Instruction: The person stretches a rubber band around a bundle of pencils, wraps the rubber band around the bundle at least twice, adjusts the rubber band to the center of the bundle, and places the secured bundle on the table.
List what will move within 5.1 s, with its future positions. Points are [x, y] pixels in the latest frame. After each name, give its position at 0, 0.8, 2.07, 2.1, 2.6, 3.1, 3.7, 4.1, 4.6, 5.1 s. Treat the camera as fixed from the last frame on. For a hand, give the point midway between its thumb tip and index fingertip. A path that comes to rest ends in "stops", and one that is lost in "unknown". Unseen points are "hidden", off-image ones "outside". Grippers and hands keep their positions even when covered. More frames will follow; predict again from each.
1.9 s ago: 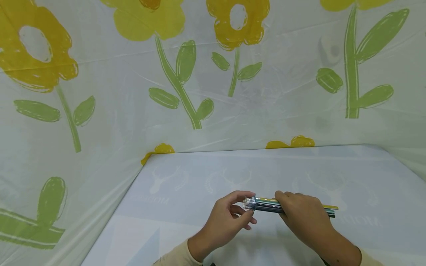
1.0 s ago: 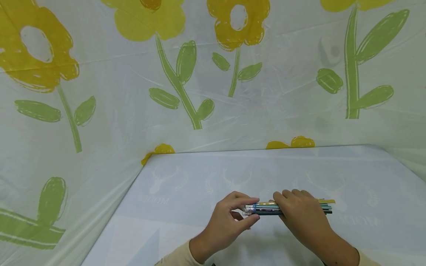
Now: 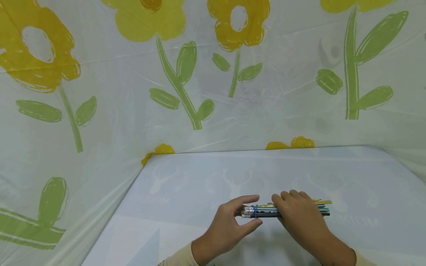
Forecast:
bundle of pencils: [286, 210] [287, 211] [286, 219] [286, 219] [287, 215] [285, 219] [286, 219] [284, 217] [282, 213] [281, 214]
blue rubber band: [256, 211] [257, 211] [259, 221] [259, 221] [262, 214] [263, 220] [263, 220] [262, 219] [259, 215] [259, 215]
left hand: [261, 211] [258, 212] [267, 222] [267, 222] [258, 217] [265, 222] [261, 217] [259, 216] [257, 213] [260, 217]
right hand: [276, 210] [278, 211] [272, 221] [272, 221] [276, 216] [273, 220] [273, 220] [276, 216] [280, 210] [279, 213]

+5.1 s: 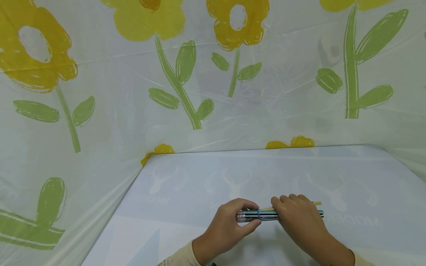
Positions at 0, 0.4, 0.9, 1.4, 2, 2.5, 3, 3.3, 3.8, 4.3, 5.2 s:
bundle of pencils: [280, 214] [278, 219] [279, 216] [279, 216] [278, 218] [276, 221] [278, 217] [278, 218] [277, 220] stops
blue rubber band: [258, 215] [258, 221] [261, 216] [261, 217] [261, 219] [262, 222] [265, 216] [264, 219] stops
left hand: [259, 217] [265, 222] [260, 219] [260, 220] [262, 222] [265, 224] [261, 220] [261, 222] [263, 224] stops
right hand: [278, 213] [274, 217] [276, 213] [277, 215] [275, 217] [273, 220] [277, 216] [277, 218] [276, 219] stops

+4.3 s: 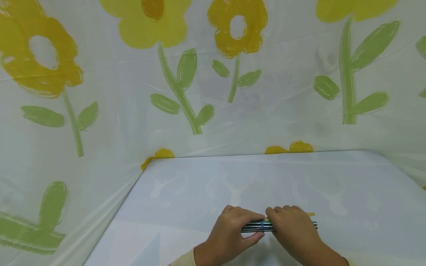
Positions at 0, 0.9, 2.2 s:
left hand: [264, 228] [265, 227] [254, 214]

